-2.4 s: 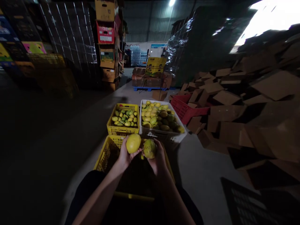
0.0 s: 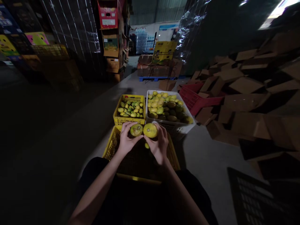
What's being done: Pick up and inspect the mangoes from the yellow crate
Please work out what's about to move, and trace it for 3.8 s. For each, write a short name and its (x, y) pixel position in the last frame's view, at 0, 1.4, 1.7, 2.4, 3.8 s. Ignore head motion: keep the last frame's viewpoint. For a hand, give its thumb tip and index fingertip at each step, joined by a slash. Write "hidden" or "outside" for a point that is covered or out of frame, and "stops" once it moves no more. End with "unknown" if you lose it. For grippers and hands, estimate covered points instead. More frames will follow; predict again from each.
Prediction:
left hand: (143, 135)/(138, 124) (130, 126)/(133, 121) (132, 125)/(137, 124) (127, 125)/(130, 123) (140, 134)/(132, 123)
right hand: (146, 133)/(153, 124) (159, 127)/(151, 128) (157, 126)/(151, 129) (153, 127)/(149, 128) (143, 135)/(152, 126)

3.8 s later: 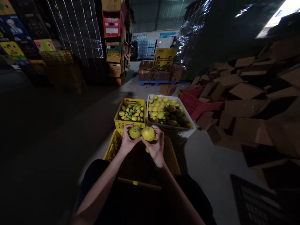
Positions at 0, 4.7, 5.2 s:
left hand: (141, 138)/(132, 127) (131, 174)/(131, 177) (133, 174)/(132, 177)

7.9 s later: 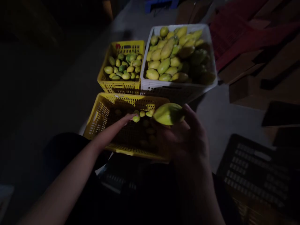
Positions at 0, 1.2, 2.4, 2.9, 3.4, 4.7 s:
pointed yellow-green mango: (169, 114) (119, 102) (104, 103) (113, 107) (125, 106) (127, 101)
oval yellow-green mango: hidden (86, 101) (90, 103) (101, 103) (96, 102) (105, 101)
right hand: (181, 104)/(176, 105) (123, 102)/(125, 97) (93, 109)/(105, 93) (116, 93)/(111, 99) (127, 95)/(122, 93) (133, 92)/(126, 91)

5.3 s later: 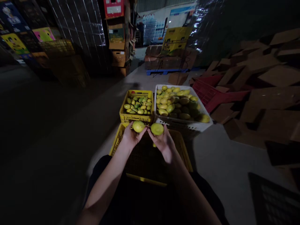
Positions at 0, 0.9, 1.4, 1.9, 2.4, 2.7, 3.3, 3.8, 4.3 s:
pointed yellow-green mango: (157, 129) (155, 126) (154, 127) (157, 125) (160, 123) (160, 123) (161, 123) (157, 125) (160, 131)
oval yellow-green mango: (138, 126) (140, 126) (141, 126) (142, 124) (145, 122) (146, 122) (145, 122) (140, 122) (137, 128)
left hand: (133, 121)/(140, 120) (135, 122)/(146, 124) (135, 121)/(145, 127) (146, 123)/(142, 119) (150, 127)/(145, 115) (150, 128)/(146, 116) (148, 130)/(137, 113) (135, 119)/(138, 112) (134, 121)/(137, 118)
right hand: (163, 124)/(159, 123) (160, 122)/(152, 125) (161, 123)/(149, 126) (155, 122)/(155, 119) (155, 126)/(160, 117) (156, 127)/(161, 117) (153, 129)/(169, 120) (164, 124)/(160, 119) (166, 124)/(161, 120)

